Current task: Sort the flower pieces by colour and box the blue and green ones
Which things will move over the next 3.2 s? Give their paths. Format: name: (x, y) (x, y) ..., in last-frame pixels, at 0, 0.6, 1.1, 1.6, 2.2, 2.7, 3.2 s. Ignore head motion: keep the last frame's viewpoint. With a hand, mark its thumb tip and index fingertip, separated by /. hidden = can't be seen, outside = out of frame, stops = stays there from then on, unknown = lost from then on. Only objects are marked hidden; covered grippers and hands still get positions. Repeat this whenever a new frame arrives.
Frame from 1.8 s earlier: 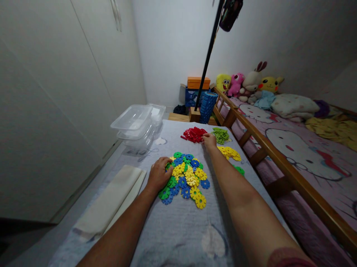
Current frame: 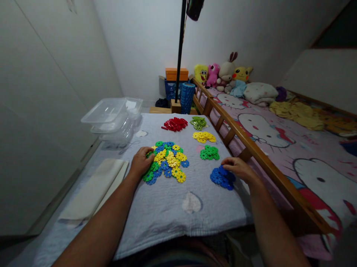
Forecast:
blue flower piece: (185, 164) (185, 164) (185, 164) (200, 164) (227, 173) hidden hidden
right hand: (224, 167)/(221, 166) (210, 165)/(208, 164) (185, 166)/(185, 161) (200, 168)/(198, 162) (224, 177)/(222, 169) (209, 172)/(206, 167) (184, 160)/(183, 157)

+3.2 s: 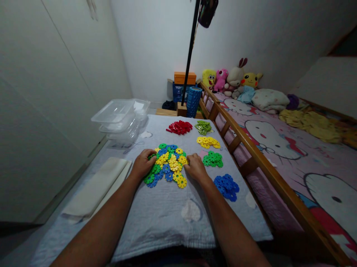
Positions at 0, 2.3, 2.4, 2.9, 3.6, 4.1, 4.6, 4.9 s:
yellow flower piece: (184, 160) hidden (200, 140) hidden hidden hidden hidden hidden
yellow flower piece: (179, 151) (179, 151) (179, 151) (179, 151) (181, 151) (202, 142) hidden hidden

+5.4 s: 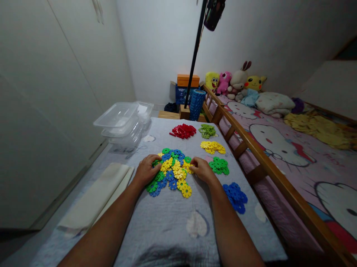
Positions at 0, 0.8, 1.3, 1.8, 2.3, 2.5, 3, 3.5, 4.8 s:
yellow flower piece: (190, 168) (216, 144) (214, 145) hidden hidden hidden hidden hidden hidden
green flower piece: (188, 159) (188, 159) (188, 159) (187, 158) (187, 158) (192, 156) (222, 162) (221, 164) hidden
right hand: (191, 168)/(190, 166) (217, 144)/(216, 142) (213, 142)/(212, 141) (188, 159)/(186, 155) (188, 160)/(188, 159) (196, 154)/(193, 156) (224, 165)/(221, 167) (224, 169)/(222, 168) (187, 167)/(185, 162)

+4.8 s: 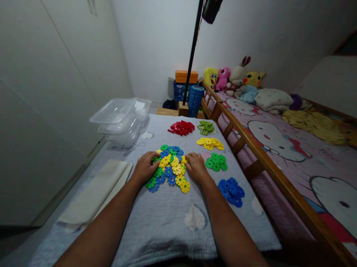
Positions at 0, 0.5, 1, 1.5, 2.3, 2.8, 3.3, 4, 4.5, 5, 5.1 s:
yellow flower piece: (185, 159) (194, 153) (218, 146) (215, 146) hidden hidden hidden hidden hidden hidden hidden
blue flower piece: hidden hidden hidden hidden hidden hidden (181, 158) (187, 157) (225, 159) (225, 184) (223, 187)
right hand: (186, 163)/(184, 159) (198, 152)/(195, 153) (220, 148)/(218, 148) (216, 150)/(216, 149) (188, 160)/(184, 158) (183, 161)/(179, 159) (181, 163)/(178, 157) (189, 154)/(187, 156) (225, 156)/(225, 156) (226, 183)/(222, 184) (225, 185)/(221, 186)

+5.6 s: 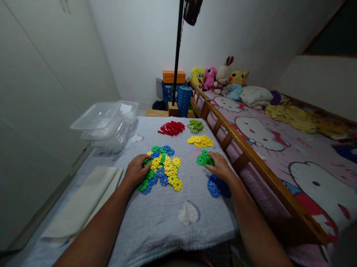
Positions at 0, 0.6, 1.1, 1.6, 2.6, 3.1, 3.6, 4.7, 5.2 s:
yellow flower piece: (177, 162) (177, 162) (177, 162) (177, 162) (177, 162) (177, 161) (208, 140) (202, 140) hidden
right hand: (206, 165)/(206, 156) (205, 166)/(205, 149) (211, 166)/(213, 151) (209, 188)/(210, 175) (186, 169)/(181, 166) (181, 162)/(176, 159) (208, 141)/(207, 141) (205, 139)/(202, 137) (169, 161)/(168, 159)

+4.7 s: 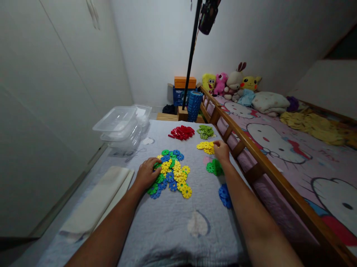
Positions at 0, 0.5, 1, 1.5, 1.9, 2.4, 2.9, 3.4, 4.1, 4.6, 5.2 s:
yellow flower piece: (177, 165) (177, 164) (184, 158) (206, 147) (203, 148) hidden hidden hidden hidden hidden hidden
blue flower piece: (180, 156) (180, 156) (180, 156) (180, 156) (180, 156) (180, 156) (183, 159) (215, 167) (239, 193) (234, 189) hidden
right hand: (215, 146)/(212, 144) (178, 166)/(178, 164) (186, 159)/(185, 160) (208, 147)/(206, 146) (205, 149)/(203, 149) (185, 158)/(181, 153) (183, 162)/(181, 156) (213, 170)/(212, 164) (234, 195)/(230, 185) (228, 191)/(224, 180) (182, 177)/(181, 171)

